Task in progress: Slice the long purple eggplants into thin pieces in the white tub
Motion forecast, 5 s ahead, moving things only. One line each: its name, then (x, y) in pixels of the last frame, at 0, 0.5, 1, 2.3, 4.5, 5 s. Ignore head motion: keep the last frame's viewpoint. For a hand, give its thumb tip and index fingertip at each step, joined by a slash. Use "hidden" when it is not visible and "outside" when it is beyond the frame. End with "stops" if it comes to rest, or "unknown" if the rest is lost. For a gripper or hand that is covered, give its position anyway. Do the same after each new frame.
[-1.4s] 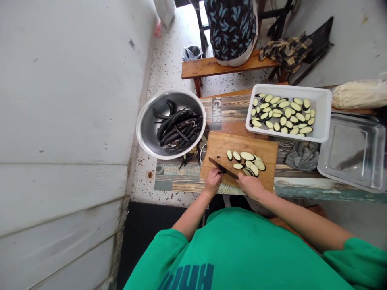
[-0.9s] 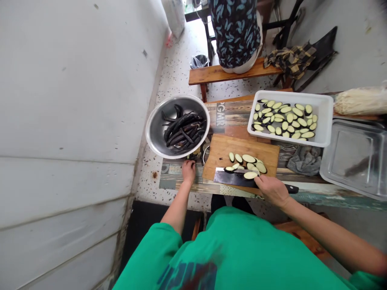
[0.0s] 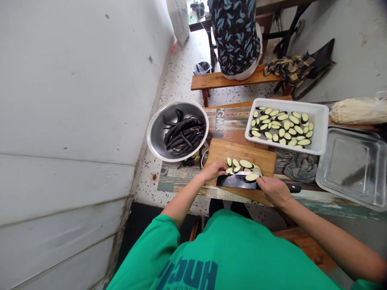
black-handled cleaver: (247, 182) (252, 181) (251, 180) (281, 192) hidden hidden
bunch of oval eggplant slices: (243, 168) (244, 166) (244, 166) (250, 172) hidden hidden
long purple eggplant: hidden hidden hidden hidden (185, 131) (180, 123)
left hand: (227, 174)/(226, 172) (218, 165)/(220, 161) (195, 167)/(195, 169) (253, 180)/(243, 161) (188, 130)/(185, 124) (182, 120)/(182, 115)
right hand: (262, 183)/(260, 184) (271, 183)/(270, 185) (273, 182)/(271, 183) (284, 198)/(284, 206) unknown

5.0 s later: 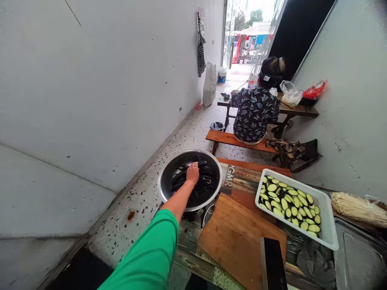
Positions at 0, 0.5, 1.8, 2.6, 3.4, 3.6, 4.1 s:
black-handled cleaver: hidden (276, 279) (265, 263) (257, 251) (254, 246) (263, 255) (254, 254)
long purple eggplant: (195, 170) (234, 247) (237, 242) (235, 243) (235, 244) (233, 242) (229, 242)
left hand: (198, 169)/(199, 164) (242, 253)/(254, 249) (253, 261)/(255, 261) (253, 261)/(254, 261) (249, 259)/(252, 259) (247, 256)/(250, 253) (245, 257)/(247, 257)

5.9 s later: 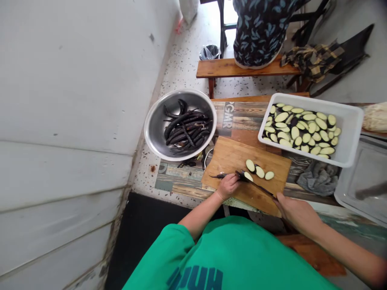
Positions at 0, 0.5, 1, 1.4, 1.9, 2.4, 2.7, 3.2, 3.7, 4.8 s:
black-handled cleaver: (260, 187) (244, 175) (256, 187) (238, 172) (248, 183) (235, 171) (249, 171) (246, 181) (246, 181) (239, 170)
left hand: (239, 183)/(241, 182) (238, 184)/(242, 183) (239, 184)/(241, 184) (237, 184)/(241, 182) (234, 182)/(236, 183) (231, 184)/(234, 182) (231, 183)/(234, 181) (234, 185)/(237, 184) (234, 185)/(237, 183) (230, 184)/(233, 182)
right hand: (276, 201)/(278, 204) (258, 190)/(263, 192) (272, 202)/(277, 204) (250, 185)/(254, 185) (263, 197)/(268, 198) (245, 184)/(249, 183) (260, 187)/(265, 186) (258, 193)/(262, 192) (261, 197)/(265, 195) (248, 185)/(253, 185)

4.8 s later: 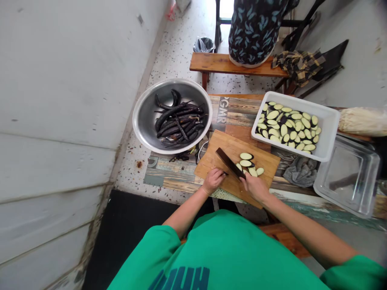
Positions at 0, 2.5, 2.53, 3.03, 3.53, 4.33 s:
black-handled cleaver: (232, 164) (232, 175) (232, 176) (241, 177) (246, 180) (262, 193)
long purple eggplant: (220, 174) (201, 155) (202, 155) (192, 155) hidden hidden
left hand: (223, 178)/(226, 176) (206, 156)/(204, 155) (207, 156)/(205, 155) (197, 157)/(197, 153) (205, 155)/(206, 156) (247, 196)/(255, 187)
right hand: (241, 179)/(245, 179) (239, 190)/(241, 188) (239, 190)/(241, 188) (251, 193)/(253, 191) (254, 196)/(257, 196) (264, 200)/(266, 197)

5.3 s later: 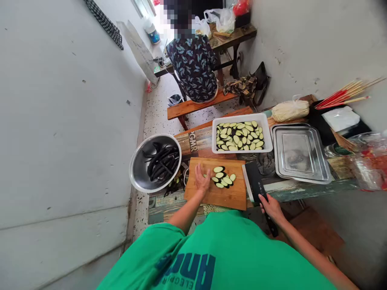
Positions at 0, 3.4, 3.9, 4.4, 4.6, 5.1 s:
black-handled cleaver: (256, 188) (232, 200) (233, 191) (240, 190) (245, 192) (244, 186)
curved long purple eggplant: hidden (154, 163) (114, 178) (155, 189) (179, 176) (207, 185)
left hand: (209, 170)/(201, 163) (154, 168)/(152, 168) (110, 190)/(100, 187) (159, 191)/(158, 184) (191, 189)/(197, 183) (216, 186)/(221, 175)
right hand: (259, 195)/(261, 201) (230, 216)/(236, 221) (234, 204)/(240, 213) (240, 204)/(246, 210) (245, 205)/(251, 211) (246, 199)/(250, 206)

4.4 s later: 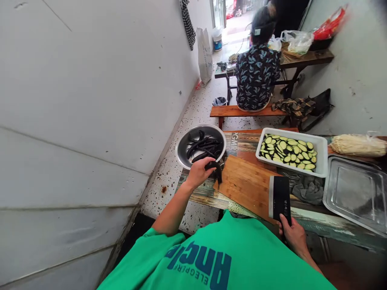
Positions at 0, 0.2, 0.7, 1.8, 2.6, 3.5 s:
black-handled cleaver: (281, 201) (285, 205) (284, 200) (258, 197) (258, 192) (264, 196)
curved long purple eggplant: (213, 165) (232, 164) (243, 184) (244, 190) (241, 186) (241, 188)
left hand: (215, 168)/(217, 162) (240, 179)/(246, 176) (253, 189)/(260, 181) (247, 191)/(247, 191) (247, 188)/(247, 189) (248, 192)/(247, 195)
right hand: (279, 214)/(281, 224) (284, 218)/(286, 227) (285, 213)/(285, 222) (275, 214)/(275, 216) (277, 211)/(274, 207) (278, 208)/(282, 212)

